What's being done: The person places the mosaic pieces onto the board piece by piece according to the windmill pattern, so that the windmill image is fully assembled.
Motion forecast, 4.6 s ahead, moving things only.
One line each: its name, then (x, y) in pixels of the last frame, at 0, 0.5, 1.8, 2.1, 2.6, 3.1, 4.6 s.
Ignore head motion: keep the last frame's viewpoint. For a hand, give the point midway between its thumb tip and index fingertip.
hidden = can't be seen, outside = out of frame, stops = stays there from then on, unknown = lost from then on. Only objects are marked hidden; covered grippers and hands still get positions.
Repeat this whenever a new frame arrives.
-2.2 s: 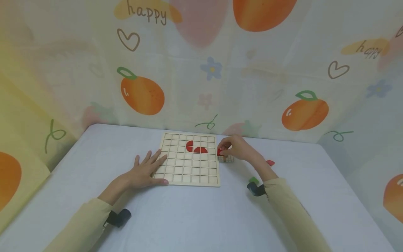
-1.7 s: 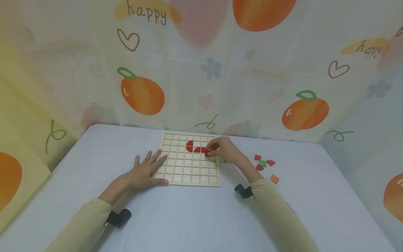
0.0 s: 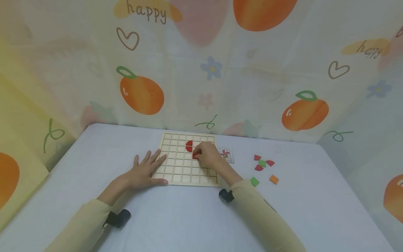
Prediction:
red quarter-circle tile: (259, 168) (259, 168) (259, 168) (259, 168) (258, 168) (256, 164) (219, 155)
right hand: (190, 154) (192, 154) (242, 156) (250, 163) (253, 167) (249, 164) (214, 153)

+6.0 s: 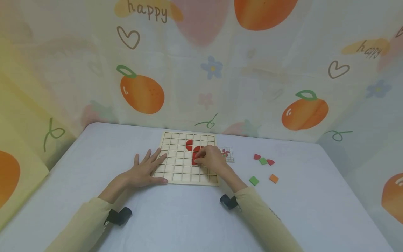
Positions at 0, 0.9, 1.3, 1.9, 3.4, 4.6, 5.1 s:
red quarter-circle tile: (257, 157) (257, 157) (257, 157) hidden (257, 156) (240, 149) (227, 150)
right hand: (191, 160) (191, 160) (195, 158) (223, 148) (253, 155) (237, 148) (224, 149)

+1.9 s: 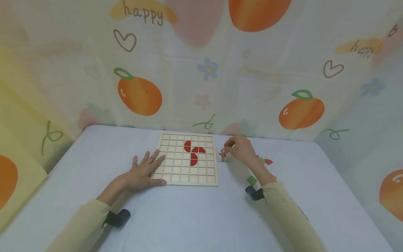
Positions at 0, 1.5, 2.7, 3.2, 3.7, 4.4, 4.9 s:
red quarter-circle tile: hidden (254, 156) (238, 149) (225, 151) (212, 150) (195, 149) (186, 153)
right hand: (220, 148) (251, 155) (234, 148) (222, 149) (208, 149) (191, 148) (184, 151)

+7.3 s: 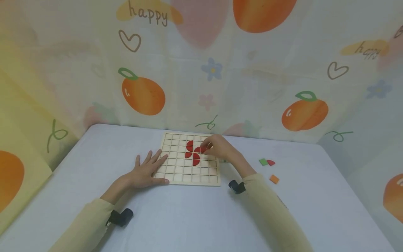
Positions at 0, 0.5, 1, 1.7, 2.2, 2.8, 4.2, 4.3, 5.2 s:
red quarter-circle tile: (271, 162) (271, 162) (270, 162) (270, 162) (272, 160) (263, 153) (224, 149) (221, 149) (197, 149)
right hand: (199, 150) (222, 149) (243, 153) (265, 162) (266, 160) (257, 152) (219, 147) (216, 147) (193, 150)

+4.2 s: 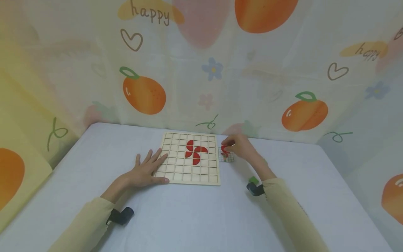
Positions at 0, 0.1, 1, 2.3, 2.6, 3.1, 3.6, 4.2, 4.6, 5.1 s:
red quarter-circle tile: (224, 148) (221, 148) (198, 149) (181, 153) stops
right hand: (219, 147) (217, 147) (193, 150) (176, 151) (177, 152) (179, 150) (198, 146) (226, 148) (241, 151) (260, 157)

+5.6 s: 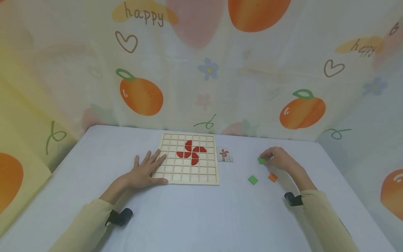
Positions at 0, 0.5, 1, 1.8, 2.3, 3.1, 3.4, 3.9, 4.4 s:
green square tile: (262, 161) (261, 161) (254, 158) (232, 157) (217, 156) (193, 157) (186, 160) stops
right hand: (258, 160) (258, 160) (251, 156) (229, 155) (213, 154) (189, 156) (183, 159) stops

